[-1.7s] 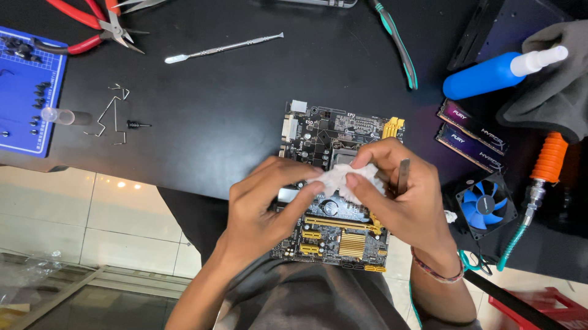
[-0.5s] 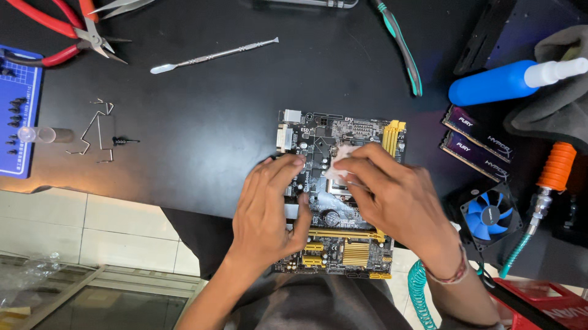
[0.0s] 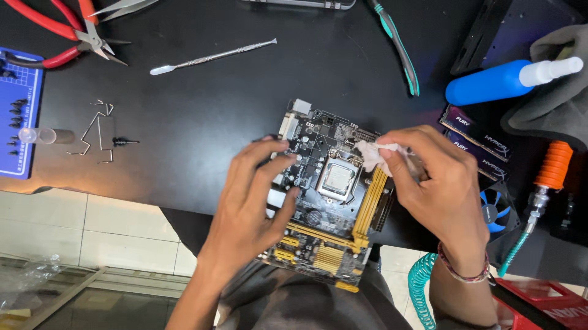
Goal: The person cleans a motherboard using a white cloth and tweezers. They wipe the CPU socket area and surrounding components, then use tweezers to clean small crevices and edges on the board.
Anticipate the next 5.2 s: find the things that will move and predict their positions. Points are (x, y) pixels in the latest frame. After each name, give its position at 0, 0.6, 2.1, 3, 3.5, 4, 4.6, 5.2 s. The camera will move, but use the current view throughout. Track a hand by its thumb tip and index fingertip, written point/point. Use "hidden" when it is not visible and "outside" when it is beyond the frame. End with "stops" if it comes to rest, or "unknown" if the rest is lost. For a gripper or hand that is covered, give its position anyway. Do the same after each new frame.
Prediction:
black and yellow motherboard: (327, 195) (316, 190) (321, 191) (323, 197) (324, 197) (328, 196) (335, 192) (335, 189)
crumpled white cloth: (377, 155) (329, 138) (306, 162) (313, 194) (342, 197) (360, 193) (357, 206) (403, 187)
metal tweezers: (416, 168) hidden hidden hidden hidden hidden hidden (445, 210)
left hand: (293, 185)/(295, 160) (285, 177)/(285, 143) (297, 187)/(282, 139) (286, 183)/(283, 147) (287, 183)/(285, 149) (291, 183)/(291, 151) (284, 182)/(313, 167) (300, 182)/(326, 171)
right hand: (388, 146)/(383, 144) (348, 148)/(329, 137) (305, 155)/(298, 154) (325, 197)/(314, 184) (350, 197)/(333, 186) (371, 201)/(366, 186) (354, 217)/(357, 200) (406, 187)/(403, 182)

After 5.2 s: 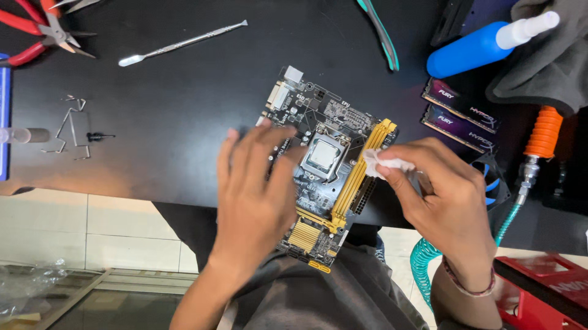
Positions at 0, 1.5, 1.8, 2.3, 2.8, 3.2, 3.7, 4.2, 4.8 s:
crumpled white cloth: (380, 164) (365, 133) (354, 118) (342, 107) (344, 150) (327, 153) (345, 138) (337, 160) (344, 147)
metal tweezers: (423, 183) (404, 161) hidden hidden hidden hidden hidden hidden hidden
left hand: (275, 166)/(300, 152) (335, 179)/(333, 160) (334, 177)/(330, 164) (333, 174)/(333, 158) (333, 174)/(314, 134) (330, 175)/(305, 131) (327, 180)/(303, 136) (329, 177)/(304, 135) (328, 178)/(299, 133)
right hand: (384, 164)/(380, 158) (373, 135)/(372, 130) (370, 120)/(359, 114) (358, 114)/(346, 104) (355, 149)/(350, 149) (344, 157)/(330, 154) (363, 141)/(344, 135) (352, 160)/(344, 158) (347, 144)/(340, 138)

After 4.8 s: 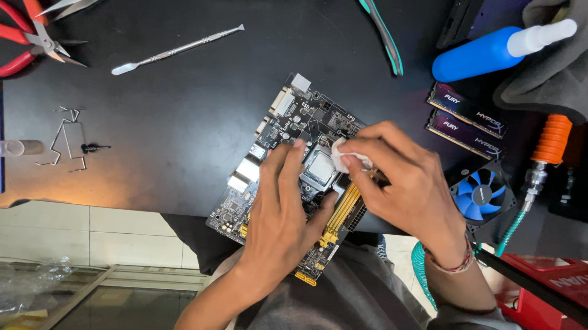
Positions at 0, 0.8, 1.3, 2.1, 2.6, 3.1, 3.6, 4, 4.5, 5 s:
black and yellow motherboard: (301, 179) (294, 170) (298, 169) (301, 174) (302, 177) (309, 173) (303, 163) (301, 163) (303, 159) (303, 156)
crumpled white cloth: (345, 157) (345, 151) (353, 163) (356, 152) (334, 162) (342, 164) (312, 186) (337, 181) (328, 177) (314, 222)
left hand: (329, 188)/(300, 144) (275, 197)/(287, 128) (279, 189)/(297, 138) (278, 181)/(274, 145) (280, 177)/(278, 142) (290, 176)/(269, 140) (265, 194)/(257, 169) (259, 198)/(255, 168) (266, 199)/(257, 167) (267, 193)/(259, 170)
right hand: (349, 155)/(342, 148) (367, 151)/(347, 147) (370, 167)/(365, 159) (371, 155)/(356, 149) (348, 170)/(329, 156) (348, 169)/(332, 165) (328, 186)/(309, 181) (351, 175)/(331, 168) (334, 185)/(324, 176) (319, 224)/(310, 211)

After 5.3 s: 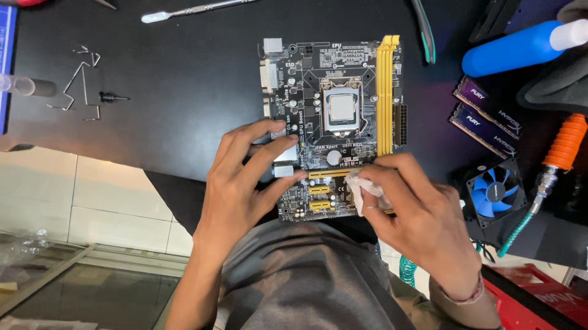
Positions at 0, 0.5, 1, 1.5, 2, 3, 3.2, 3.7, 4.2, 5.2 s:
crumpled white cloth: (362, 191) (366, 195) (321, 201) (297, 183) (312, 195) (337, 189) (340, 191) (332, 178) (327, 182) (327, 174)
metal tweezers: hidden hidden hidden (454, 201) (410, 242) (418, 222) (414, 222) (411, 210) (409, 217) (397, 218)
left hand: (303, 170)/(294, 140) (304, 170)/(294, 138) (311, 200)/(309, 189) (299, 192)/(311, 169) (308, 189)/(312, 172) (318, 195)/(311, 188) (323, 199)/(330, 189) (319, 202)/(325, 186) (339, 237)/(322, 181) (317, 191)/(313, 183)
right hand: (368, 184)/(364, 177) (379, 188)/(369, 177) (353, 205)/(336, 168) (495, 191)/(451, 185) (394, 244)/(386, 233) (401, 211)/(385, 212) (395, 212)/(380, 211) (401, 201)/(386, 201) (400, 207)/(385, 205) (382, 210)/(372, 205)

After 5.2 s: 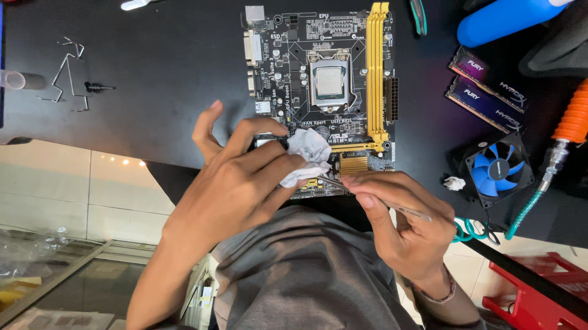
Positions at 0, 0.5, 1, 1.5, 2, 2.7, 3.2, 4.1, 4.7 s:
crumpled white cloth: (309, 156) (309, 166) (305, 163) (310, 169) (311, 168) (300, 162) (303, 166) stops
metal tweezers: (379, 198) (344, 231) (346, 240) (333, 238) (330, 224) (349, 236) (340, 233) (346, 227) (349, 229)
left hand: (299, 174)/(294, 165) (290, 171)/(292, 170) (300, 177)/(309, 165) (302, 172)/(305, 162) (304, 171)/(305, 166) (288, 163)/(293, 158) (291, 170)/(296, 163) (292, 170)/(291, 169) (295, 180)/(284, 176)
right hand: (363, 190)/(354, 186) (331, 214)/(321, 213) (343, 235)/(333, 227) (326, 237)/(318, 227) (331, 226)/(320, 222) (351, 244)/(346, 235) (336, 223)/(327, 218) (344, 223)/(334, 217) (354, 234)/(347, 228)

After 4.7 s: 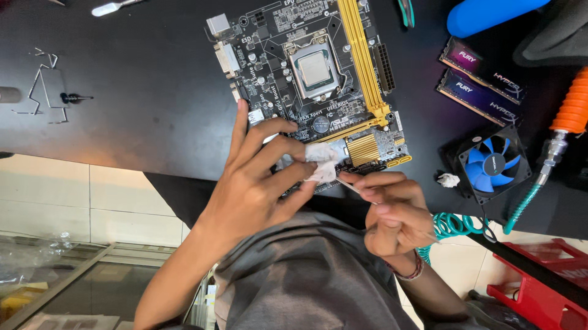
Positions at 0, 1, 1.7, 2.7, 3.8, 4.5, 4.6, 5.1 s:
crumpled white cloth: (322, 162) (323, 166) (304, 156) (339, 173) (262, 147) (253, 140) (254, 145) (251, 147)
metal tweezers: (384, 209) (374, 200) (394, 191) (402, 197) (409, 185) (415, 175) (417, 169) (468, 105)
left hand: (318, 175)/(305, 173) (310, 165)/(314, 162) (286, 162)/(299, 155) (317, 166)/(324, 165) (251, 141)/(267, 143) (249, 144)/(250, 135) (251, 149)/(255, 144) (252, 152)/(251, 143)
right hand: (391, 212)/(382, 208) (368, 193)/(360, 197) (412, 196)/(413, 193) (417, 199)/(409, 191) (434, 192)/(429, 183) (443, 178)/(433, 169) (444, 173)/(434, 162) (502, 94)/(485, 88)

